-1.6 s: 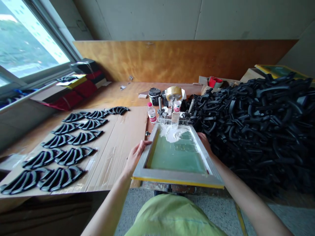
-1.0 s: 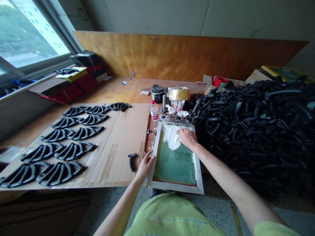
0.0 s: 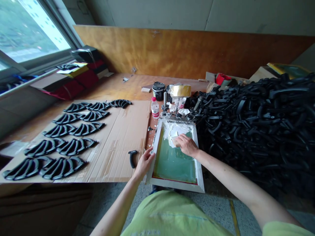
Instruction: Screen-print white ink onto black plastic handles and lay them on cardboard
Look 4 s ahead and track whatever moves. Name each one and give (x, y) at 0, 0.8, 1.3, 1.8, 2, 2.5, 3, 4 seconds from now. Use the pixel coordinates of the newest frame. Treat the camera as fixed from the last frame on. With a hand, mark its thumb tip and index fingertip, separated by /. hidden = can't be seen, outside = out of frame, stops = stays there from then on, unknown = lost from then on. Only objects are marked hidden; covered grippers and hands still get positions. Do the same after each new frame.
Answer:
hinged screen-printing frame with green mesh: (176, 155) (188, 126) (185, 124) (185, 124) (188, 123) (177, 154) (176, 154) (189, 126)
small wooden squeegee: (176, 140) (178, 110) (178, 110) (178, 110) (178, 110) (178, 110) (177, 142) (179, 110)
curved black plastic handle: hidden (179, 141) (125, 155) (127, 160) stops
curved black plastic handle: hidden hidden hidden (186, 140) (178, 141) hidden hidden (180, 141)
left hand: (154, 153)/(154, 148) (151, 121)/(153, 117) (129, 156)/(130, 169) (136, 139)/(137, 145) (144, 116)/(154, 122) (155, 153)/(152, 145) (154, 153)/(153, 148) (147, 118)/(154, 117)
right hand: (182, 142)/(177, 142) (187, 139)/(186, 135) (212, 130)/(208, 127) (189, 142)/(186, 140) (178, 143)/(175, 142) (190, 125)/(189, 117) (182, 142)/(180, 144) (196, 129)/(196, 127)

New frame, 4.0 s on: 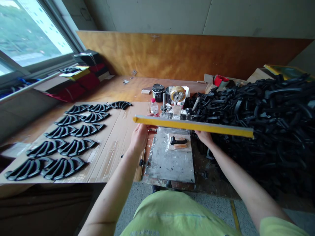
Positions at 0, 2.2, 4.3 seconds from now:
curved black plastic handle: (179, 141) (153, 159) (153, 160)
left hand: (146, 118)/(153, 116) (155, 162)/(154, 162) (152, 164)/(152, 161)

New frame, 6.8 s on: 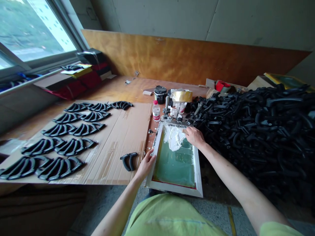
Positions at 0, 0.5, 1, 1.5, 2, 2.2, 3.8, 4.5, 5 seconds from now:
hinged screen-printing frame with green mesh: (175, 158) (175, 158) (175, 158) (176, 158) (187, 131) (189, 129) (179, 151) (175, 157) (176, 158)
small wooden squeegee: (186, 131) (177, 131) (176, 148) (179, 146) (184, 117) (184, 117) (184, 117) (180, 148) (180, 140)
curved black plastic handle: hidden hidden hidden hidden (180, 144) (180, 145) (121, 165) stops
right hand: (186, 133)/(186, 133) (180, 134)/(177, 133) (183, 148)/(179, 149) (180, 146)/(177, 145) (199, 130)/(198, 129) (187, 144)/(187, 140) (199, 141)/(193, 138) (181, 147)/(179, 149) (178, 141)/(175, 138)

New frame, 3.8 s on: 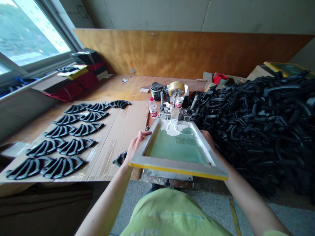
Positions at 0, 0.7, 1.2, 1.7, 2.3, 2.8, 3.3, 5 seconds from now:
hinged screen-printing frame with green mesh: (176, 146) (173, 152) (174, 153) (184, 120) (180, 121) (180, 121) (177, 144) (186, 119)
small wooden squeegee: (175, 113) (171, 141) (171, 133) (174, 110) stops
curved black plastic handle: hidden hidden hidden (177, 139) (115, 171) (118, 165) stops
left hand: (143, 133)/(151, 134) (152, 151)/(151, 145) (152, 150)/(150, 144) (140, 114)/(149, 115) (118, 169)/(124, 171) (126, 143)/(127, 151) (143, 131)/(151, 132) (142, 114)/(149, 114)
right hand: (195, 135)/(190, 132) (177, 141)/(176, 143) (174, 136)/(171, 133) (190, 132)/(189, 129) (198, 149)/(200, 146) (180, 142)/(175, 140) (196, 133)/(192, 131) (192, 127)/(191, 127)

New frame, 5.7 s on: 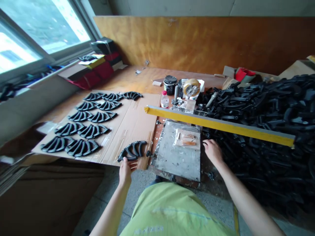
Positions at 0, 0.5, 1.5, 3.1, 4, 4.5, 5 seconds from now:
hinged screen-printing frame with green mesh: (202, 122) (202, 122) (187, 151) (197, 128) (184, 111) stops
curved black plastic handle: hidden (206, 142) hidden (188, 138) (117, 173) (113, 168) (109, 159)
left hand: (128, 157)/(136, 159) (121, 157)/(123, 166) (157, 136)/(162, 136) (158, 114)/(163, 114) (123, 168)/(129, 171) (117, 165)/(123, 170) (117, 157)/(121, 165)
right hand: (202, 145)/(201, 144) (206, 144)/(206, 139) (213, 131)/(210, 125) (212, 122)/(211, 121) (143, 162)/(140, 159) (132, 155)/(135, 152) (132, 151)/(132, 147)

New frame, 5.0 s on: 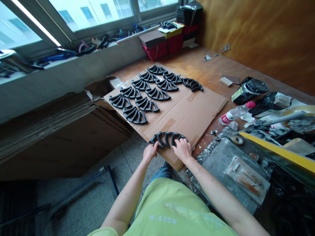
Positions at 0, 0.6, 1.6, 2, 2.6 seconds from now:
curved black plastic handle: (174, 138) (182, 132) (197, 130) stops
curved black plastic handle: (166, 139) (166, 139) (188, 125) (191, 127) (191, 127)
curved black plastic handle: (154, 143) (154, 142) (156, 138) (159, 138) (161, 135)
left hand: (158, 142)/(157, 151) (156, 142)/(156, 150) (158, 140)/(156, 148) (161, 139)/(159, 144) (161, 136)/(159, 140)
right hand: (174, 146)/(175, 142) (183, 136)/(181, 134) (186, 131)/(185, 131) (180, 151)/(179, 148) (178, 148)/(178, 146)

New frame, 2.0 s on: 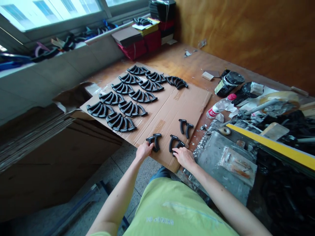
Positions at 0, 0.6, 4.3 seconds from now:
clear plastic bottle with red cap: (220, 107) (220, 107) (217, 170)
left hand: (154, 143)/(152, 149) (153, 140)/(151, 144) (210, 175)/(211, 162)
right hand: (175, 152)/(174, 149) (172, 149)/(172, 148) (301, 224)/(284, 211)

